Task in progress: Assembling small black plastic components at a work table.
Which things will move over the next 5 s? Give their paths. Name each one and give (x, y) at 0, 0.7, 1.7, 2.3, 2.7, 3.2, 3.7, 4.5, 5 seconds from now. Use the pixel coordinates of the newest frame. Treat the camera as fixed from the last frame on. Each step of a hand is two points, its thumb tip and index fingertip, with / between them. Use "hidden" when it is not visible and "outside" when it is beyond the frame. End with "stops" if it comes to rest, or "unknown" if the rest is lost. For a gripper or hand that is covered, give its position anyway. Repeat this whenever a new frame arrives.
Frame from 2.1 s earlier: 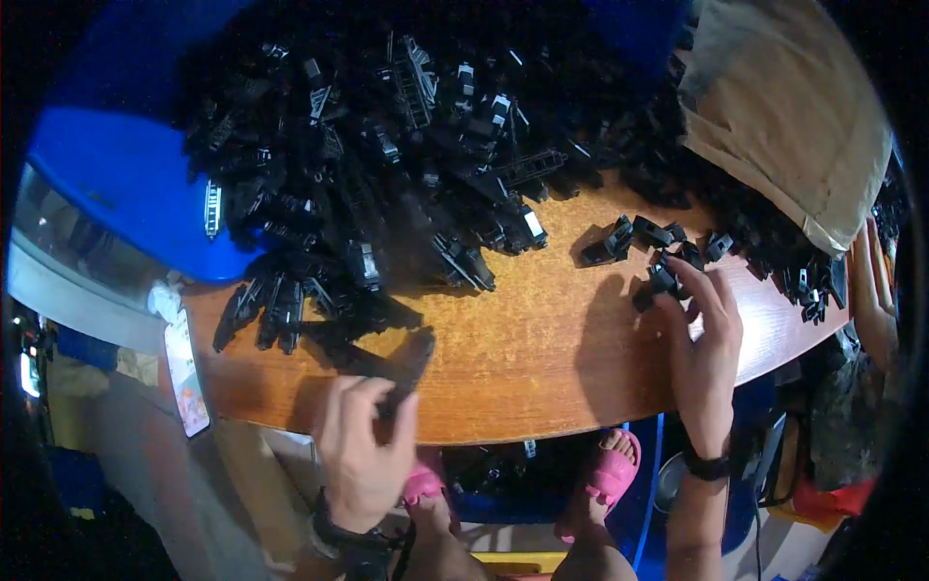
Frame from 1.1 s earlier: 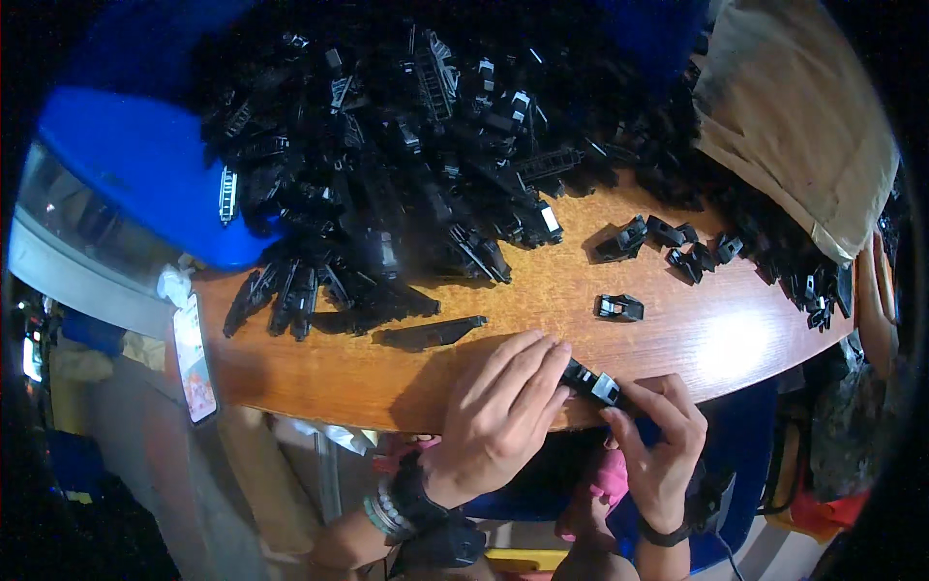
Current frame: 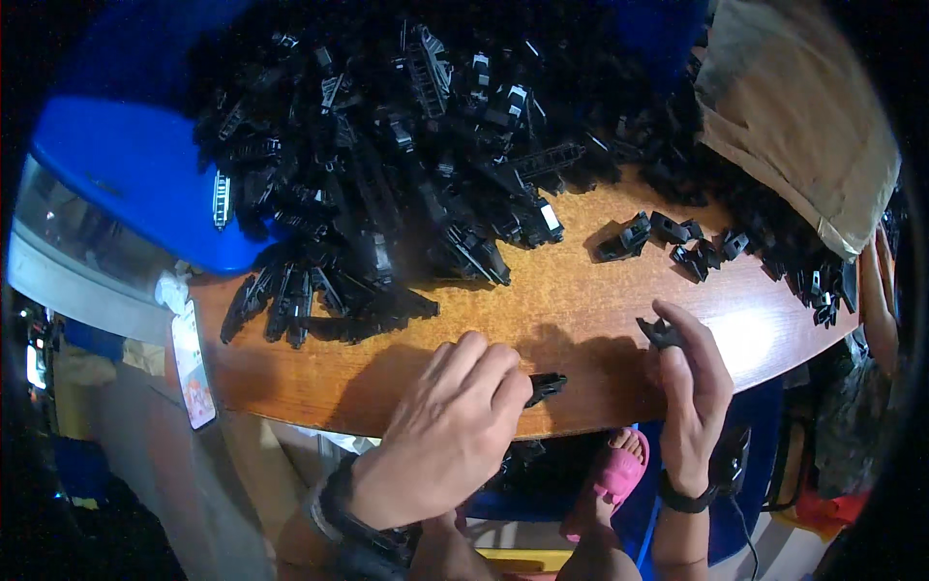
long black plastic toy body: (537, 388) (512, 389) hidden hidden hidden hidden hidden hidden hidden
small black plastic cab: (660, 334) (557, 391) hidden hidden hidden hidden hidden hidden hidden
long black plastic toy body: hidden hidden (447, 349) (494, 357) (509, 406) hidden hidden hidden hidden
small black plastic cab: hidden hidden (652, 235) (649, 306) (558, 404) hidden hidden hidden hidden
long black plastic toy body: hidden hidden hidden (368, 309) (368, 309) (364, 322) (512, 391) (492, 476) hidden
small black plastic cab: (634, 232) (634, 232) (632, 252) (580, 336) (580, 336) (580, 336) (589, 361) (537, 462) hidden
long black plastic toy body: hidden hidden (409, 303) (409, 303) (409, 303) (409, 303) (409, 303) (409, 303) (485, 389)
small black plastic cab: (611, 248) (611, 248) (611, 248) (611, 248) (611, 248) (611, 248) (611, 248) (611, 248) (582, 310)
left hand: (510, 414)/(525, 384) (500, 406)/(511, 368) (432, 375)/(427, 344) (477, 387)/(485, 357) (493, 423)/(494, 393) (388, 362)/(394, 326) (486, 410)/(509, 361) (468, 415)/(468, 372) (491, 421)/(509, 384)
right hand: (662, 356)/(654, 314) (579, 405)/(574, 368) (649, 279)/(643, 236) (643, 344)/(647, 307) (578, 422)/(571, 384) (583, 415)/(584, 372) (596, 386)/(602, 351) (552, 468)/(541, 438) (597, 332)/(593, 294)

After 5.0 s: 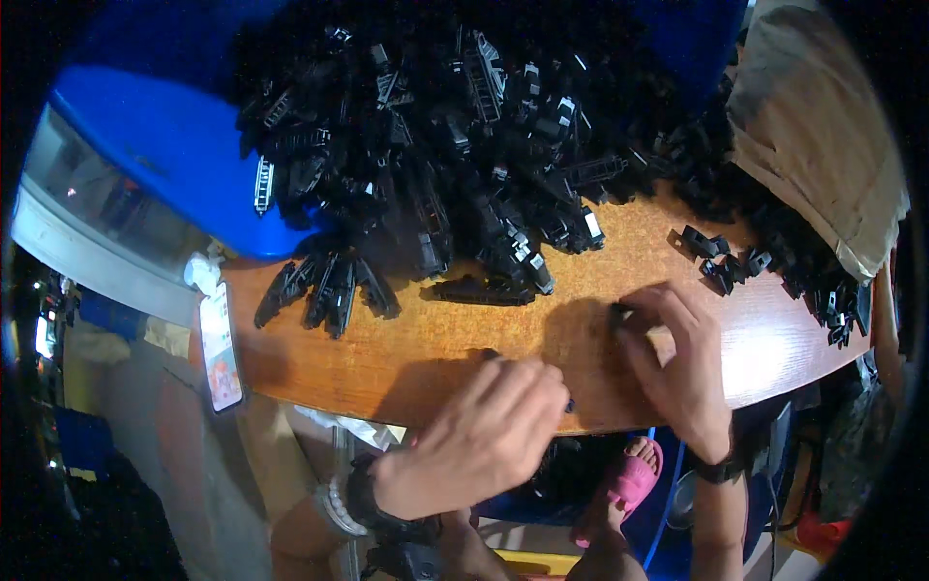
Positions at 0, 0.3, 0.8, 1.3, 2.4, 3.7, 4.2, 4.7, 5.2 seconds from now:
long black plastic toy body: (530, 381) (559, 376) (548, 389) (553, 394) hidden hidden hidden hidden hidden
small black plastic cab: (621, 314) (633, 347) (577, 396) (579, 401) hidden hidden hidden hidden hidden
long black plastic toy body: (479, 292) (479, 292) (479, 292) (479, 292) (527, 337) (531, 401) hidden hidden hidden
small black plastic cab: (700, 243) (700, 243) (700, 243) (700, 243) (696, 246) (561, 399) hidden hidden hidden
long black plastic toy body: hidden hidden hidden hidden hidden hidden (520, 245) (559, 385) (556, 390)
small black plastic cab: hidden hidden hidden hidden hidden (718, 275) (715, 276) (649, 365) (613, 385)
left hand: (530, 413)/(551, 378) (548, 389)/(560, 343) (528, 401)/(544, 375) (538, 410)/(555, 382) (504, 351)/(507, 338) (530, 413)/(537, 394) (556, 313)/(550, 284) (531, 411)/(540, 376) (533, 408)/(534, 380)
right hand: (632, 337)/(632, 300) (639, 379)/(645, 342) (593, 426)/(594, 387) (594, 430)/(596, 386) (705, 265)/(697, 238) (581, 424)/(573, 388) (724, 307)/(731, 278) (642, 383)/(639, 350) (614, 402)/(606, 373)

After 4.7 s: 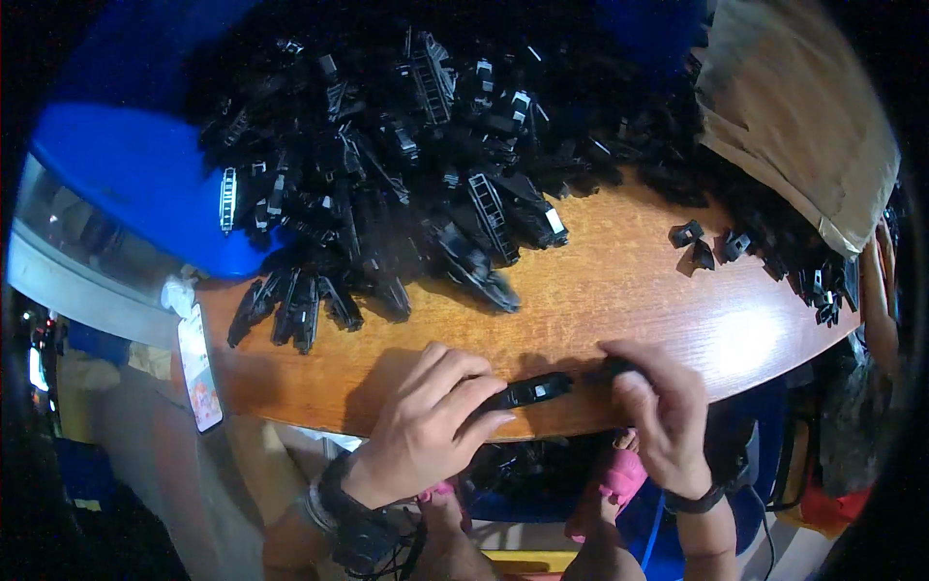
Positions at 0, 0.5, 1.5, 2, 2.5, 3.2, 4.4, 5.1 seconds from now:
long black plastic toy body: (525, 391) (522, 396) (511, 403) hidden hidden hidden hidden hidden
small black plastic cab: (615, 366) (578, 389) (548, 404) hidden hidden hidden hidden hidden
long black plastic toy body: (482, 282) (482, 282) (482, 282) (552, 303) (550, 370) (541, 378) hidden hidden
small black plastic cab: (701, 256) (701, 256) (701, 256) (698, 260) (667, 328) (626, 337) hidden hidden
long black plastic toy body: hidden hidden hidden hidden hidden hidden (481, 214) (546, 347)
small black plastic cab: (685, 234) (685, 234) (685, 234) (685, 234) (685, 234) (685, 234) (688, 230) (636, 352)
left hand: (499, 418)/(504, 384) (501, 415)/(498, 387) (495, 422)/(501, 395) (545, 333)/(549, 285) (522, 395)/(529, 362) (511, 394)/(514, 368) (495, 278)/(524, 227) (531, 382)/(541, 360)
right hand: (613, 383)/(607, 349) (585, 405)/(575, 374) (570, 421)/(556, 389) (690, 298)/(692, 270) (697, 326)/(664, 283) (616, 358)/(625, 316) (702, 288)/(683, 239) (642, 375)/(647, 342)

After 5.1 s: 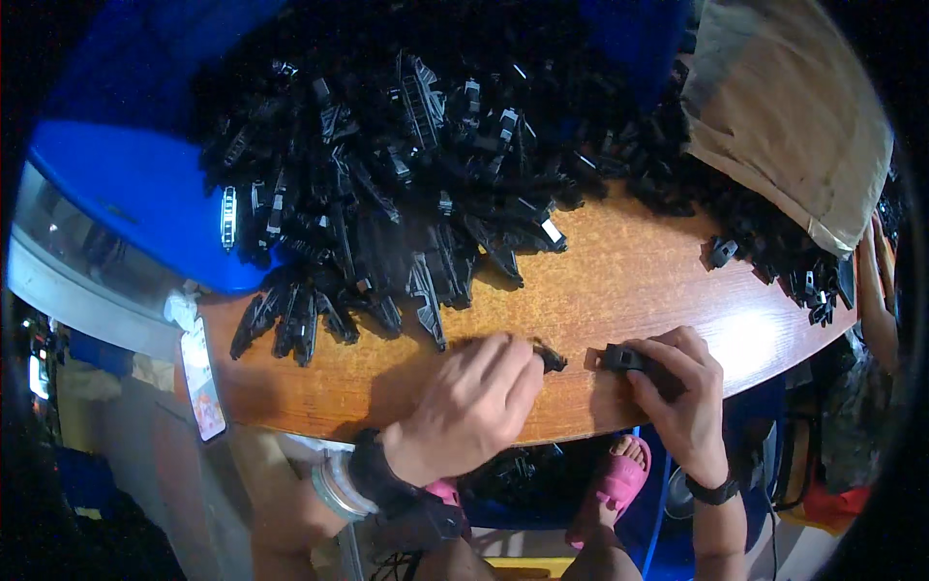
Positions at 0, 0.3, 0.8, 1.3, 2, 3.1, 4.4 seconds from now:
long black plastic toy body: (537, 356) (524, 376) (497, 418) hidden hidden hidden hidden
small black plastic cab: (621, 359) (571, 369) (534, 415) hidden hidden hidden hidden
heap of small black plastic cabs: (777, 253) (777, 253) (777, 253) (765, 240) (771, 256) (718, 256) (701, 269)
left hand: (523, 390)/(532, 368) (502, 394)/(497, 369) (522, 437)/(514, 386) (524, 453)/(519, 385) (687, 409)/(731, 300) (773, 323)/(783, 285) (725, 368)/(729, 294)
right hand: (633, 380)/(637, 349) (587, 390)/(581, 352) (560, 431)/(544, 402) (736, 215)/(772, 206) (813, 276)/(822, 257) (822, 263)/(815, 251) (734, 252)/(741, 229)

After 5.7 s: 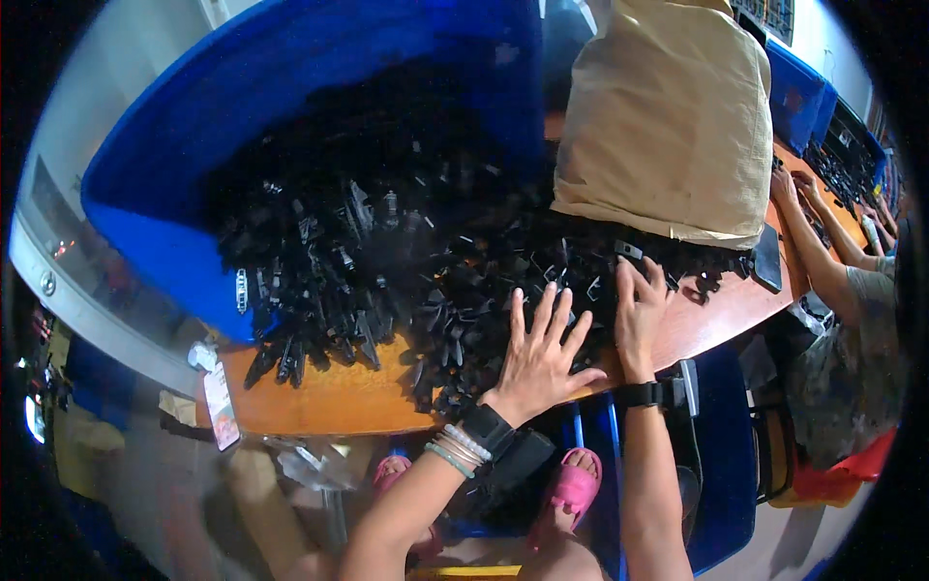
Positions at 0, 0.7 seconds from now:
left hand: (602, 372)/(587, 315) (296, 401)/(263, 336)
right hand: (619, 271)/(621, 258) (705, 302)/(708, 293)

